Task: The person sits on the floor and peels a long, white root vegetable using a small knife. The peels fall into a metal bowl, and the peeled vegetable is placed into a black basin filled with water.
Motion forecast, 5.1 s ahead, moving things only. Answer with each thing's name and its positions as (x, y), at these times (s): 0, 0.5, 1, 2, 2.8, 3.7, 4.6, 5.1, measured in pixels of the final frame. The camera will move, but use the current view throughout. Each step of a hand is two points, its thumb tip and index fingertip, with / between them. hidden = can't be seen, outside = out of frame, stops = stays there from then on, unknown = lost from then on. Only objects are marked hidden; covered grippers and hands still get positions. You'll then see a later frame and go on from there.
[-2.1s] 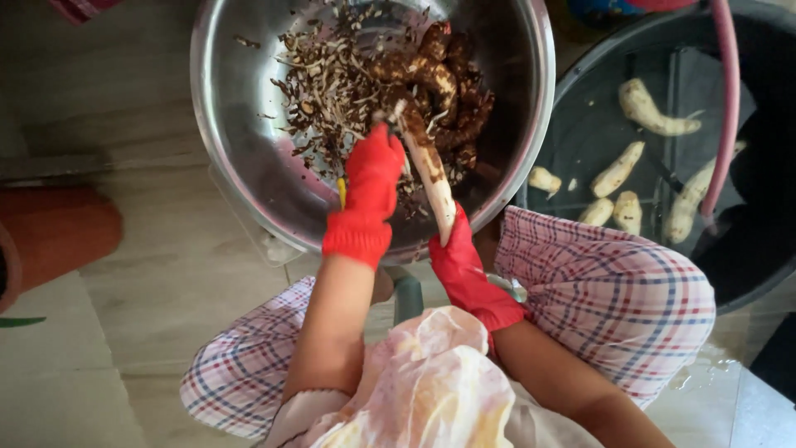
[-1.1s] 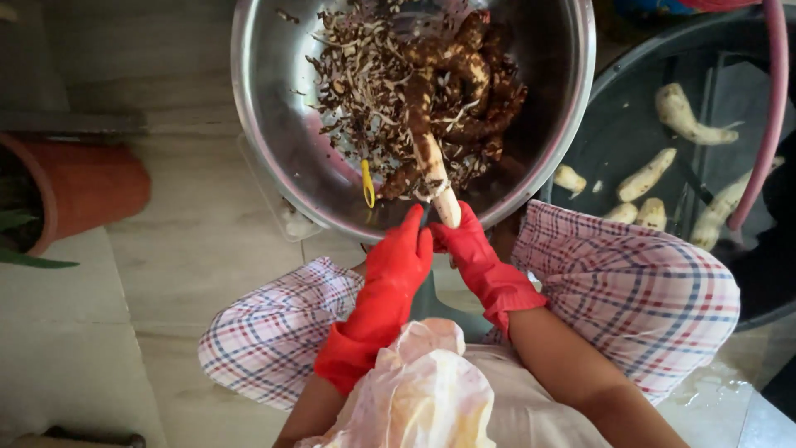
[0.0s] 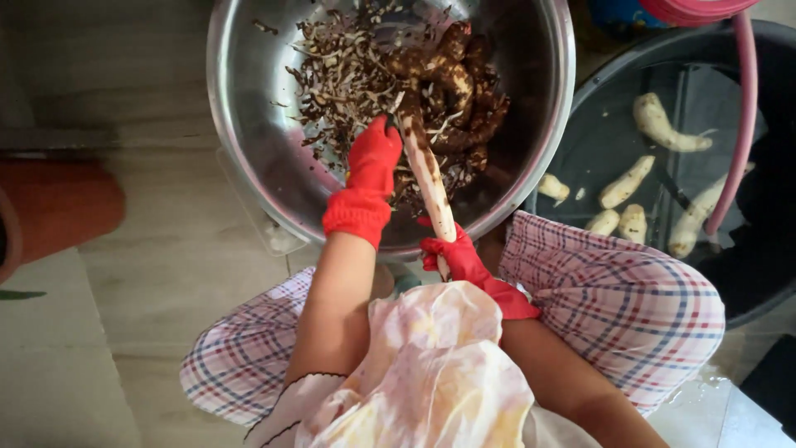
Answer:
long white root vegetable: (428, 178) (429, 180) (428, 180) (414, 166) (410, 168) (418, 172) (417, 172) (407, 171)
black-handled vegetable peeler: (391, 121) (398, 131) (396, 127) (396, 150) (394, 173) (383, 123) (390, 123) (400, 203)
left hand: (392, 127)/(389, 119) (398, 141)/(395, 134) (402, 139)/(398, 140) (405, 170)/(396, 153) (397, 189)/(393, 183) (383, 127)/(382, 119) (391, 131)/(390, 123) (398, 220)/(396, 203)

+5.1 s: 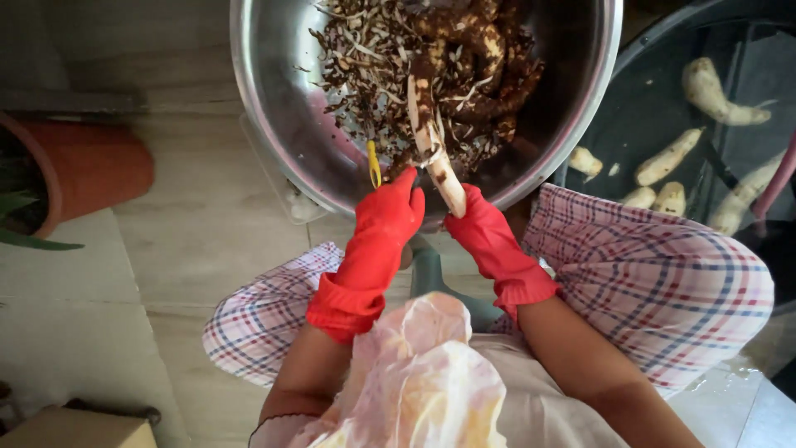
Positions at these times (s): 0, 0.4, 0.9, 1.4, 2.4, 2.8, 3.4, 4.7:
black-handled vegetable peeler: (419, 173) (399, 103) (406, 119) (420, 178) (392, 96) (413, 179) (430, 186) (425, 160)
left hand: (417, 190)/(415, 173) (399, 112)/(395, 102) (409, 130)/(405, 124) (421, 189)/(416, 185) (393, 105)/(388, 103) (427, 204)/(414, 194) (434, 178)/(420, 207) (431, 171)/(408, 177)
right hand: (447, 219)/(455, 188) (448, 224)/(457, 193) (446, 230)/(455, 198) (432, 238)/(443, 200) (431, 229)/(453, 185) (426, 231)/(447, 190) (440, 236)/(452, 197) (449, 224)/(463, 187)

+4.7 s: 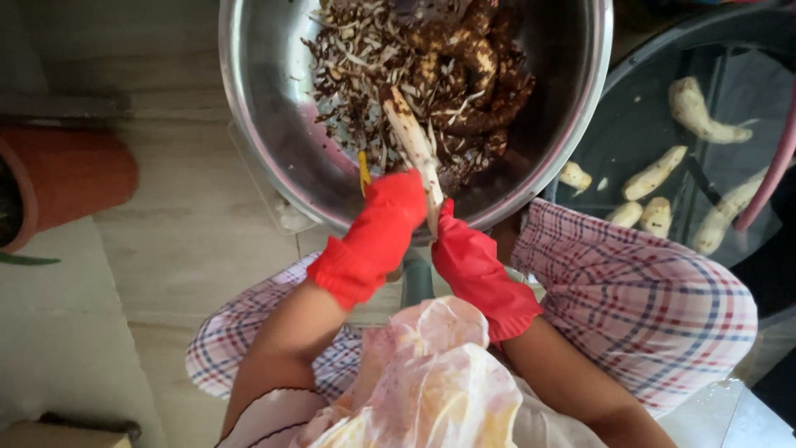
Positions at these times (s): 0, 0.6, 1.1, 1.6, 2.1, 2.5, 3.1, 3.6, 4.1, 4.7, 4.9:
black-handled vegetable peeler: (415, 172) (387, 112) (392, 92) (373, 98) (393, 97) (392, 95) (393, 124) (398, 119) (386, 122) (382, 106) (388, 88)
left hand: (421, 183)/(398, 188) (396, 134)/(388, 119) (394, 103)/(389, 96) (376, 109)/(366, 102) (396, 110)/(388, 95) (394, 108)/(388, 95) (392, 135)/(392, 120) (399, 128)/(397, 122) (385, 125)/(386, 116) (387, 111)/(385, 102) (392, 89)/(391, 80)
right hand: (439, 237)/(453, 199) (437, 243)/(449, 200) (430, 249)/(446, 209) (422, 238)/(440, 208) (423, 243)/(442, 201) (423, 240)/(444, 203) (440, 228)/(437, 221) (441, 226)/(437, 218) (441, 217)/(436, 230) (441, 208)/(438, 238) (438, 207)/(436, 237)

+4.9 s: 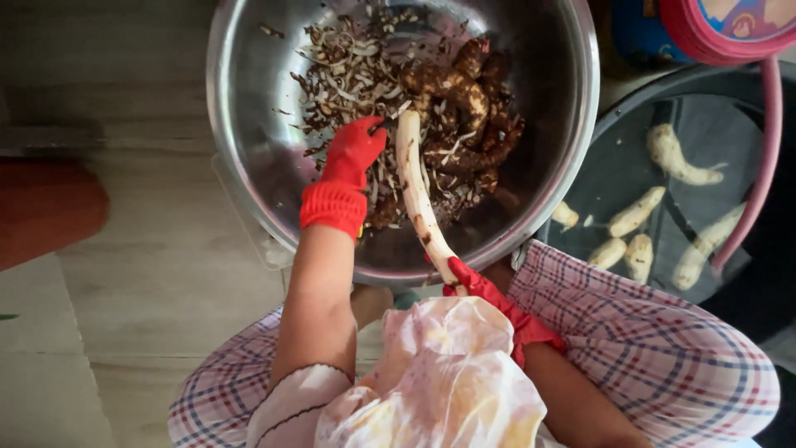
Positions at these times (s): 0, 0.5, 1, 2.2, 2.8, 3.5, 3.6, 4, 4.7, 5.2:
long white root vegetable: (417, 203) (424, 203) (433, 205) (472, 220) (459, 223) (459, 234) (460, 234) (451, 222) (466, 240) (473, 245)
black-handled vegetable peeler: (379, 126) (383, 122) (407, 178) (465, 153) (443, 188) (430, 177) (429, 170) (437, 196) (433, 164) (437, 160)
left hand: (384, 128)/(381, 118) (387, 124)/(385, 115) (421, 168)/(445, 198) (457, 180)/(453, 141) (444, 247)/(442, 199) (426, 232)/(420, 186) (426, 226)/(419, 178) (433, 251)/(423, 201) (430, 201)/(415, 150) (437, 199)/(423, 146)
right hand: (438, 254)/(438, 286) (460, 246)/(462, 291) (461, 248)/(430, 265) (433, 220)/(451, 193) (424, 216)/(448, 186) (425, 238)/(434, 193) (421, 242)/(430, 198) (413, 221)/(428, 195) (429, 240)/(430, 212) (433, 237)/(442, 212)

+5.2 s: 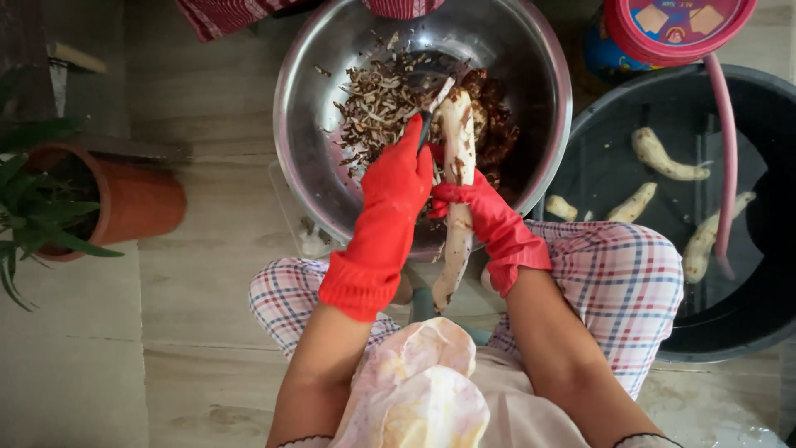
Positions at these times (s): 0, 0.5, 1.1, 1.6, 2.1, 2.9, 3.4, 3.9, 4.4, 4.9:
long white root vegetable: (460, 197) (463, 189) (456, 154) (457, 153) (461, 141) (468, 161) (466, 148) (471, 159) (480, 168) (495, 131)
black-handled vegetable peeler: (425, 123) (424, 113) (404, 148) (427, 191) (438, 143) (444, 183) (435, 168) (455, 185) (414, 174) (358, 167)
left hand: (425, 149)/(417, 116) (423, 136)/(416, 107) (399, 181)/(391, 150) (431, 213)/(424, 183) (440, 170)/(432, 138) (443, 210)/(441, 178) (437, 192)/(428, 161) (456, 209)/(452, 181) (413, 191)/(409, 174) (354, 182)/(355, 167)
right hand: (427, 188)/(436, 173) (436, 188)/(439, 188) (422, 172)/(427, 142) (449, 153)/(447, 118) (426, 147)/(445, 117) (443, 164)/(450, 143) (440, 145)/(466, 112) (454, 164)/(466, 136) (469, 152)/(479, 133) (544, 127)/(562, 86)

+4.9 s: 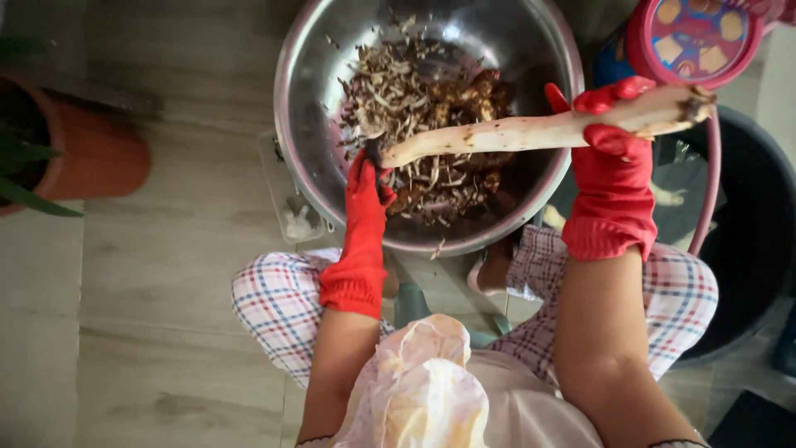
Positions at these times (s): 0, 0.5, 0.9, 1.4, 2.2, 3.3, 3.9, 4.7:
long white root vegetable: (545, 131) (590, 63) (573, 5) outside (646, 23) (559, 39) (562, 37) (558, 52)
black-handled vegetable peeler: (372, 149) (369, 62) outside (363, 16) (424, 63) (516, 82) (505, 86) (485, 146)
left hand: (367, 165)/(367, 149) (340, 72)/(369, 53) (393, 68)/(400, 44) (354, 50)/(400, 39) (430, 122)/(445, 88) (490, 133)/(500, 82) (481, 124)/(485, 92) (471, 184)/(473, 143)
right hand: (593, 134)/(628, 95) (663, 98)/(753, 38) (601, 4)/outside (611, 2)/outside outside outside outside outside

